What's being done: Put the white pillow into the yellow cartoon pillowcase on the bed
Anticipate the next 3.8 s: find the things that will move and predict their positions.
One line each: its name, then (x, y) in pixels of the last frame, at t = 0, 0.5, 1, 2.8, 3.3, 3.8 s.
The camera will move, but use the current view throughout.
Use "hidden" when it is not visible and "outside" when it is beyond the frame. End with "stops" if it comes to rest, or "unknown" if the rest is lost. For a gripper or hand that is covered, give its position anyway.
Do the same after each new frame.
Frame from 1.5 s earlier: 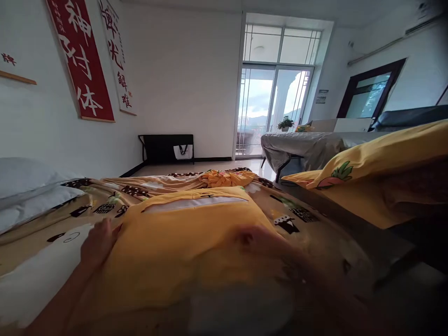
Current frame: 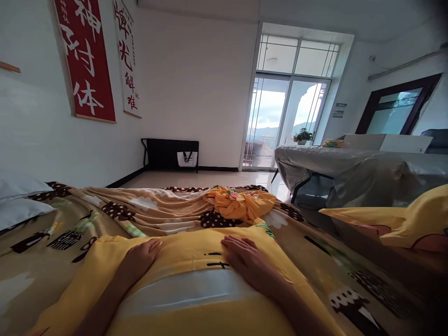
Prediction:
yellow cartoon pillowcase with white pillow inside: (189, 287) (189, 287) (189, 287) hidden (185, 312) (172, 267)

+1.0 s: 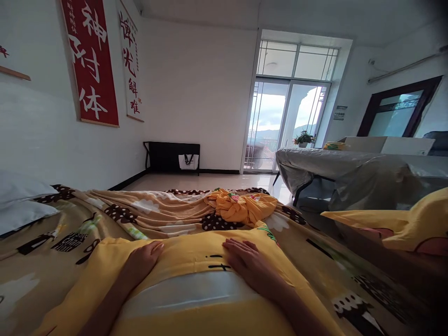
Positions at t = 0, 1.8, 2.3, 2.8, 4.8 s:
yellow cartoon pillowcase with white pillow inside: (192, 289) hidden (188, 312) (174, 269) (185, 273)

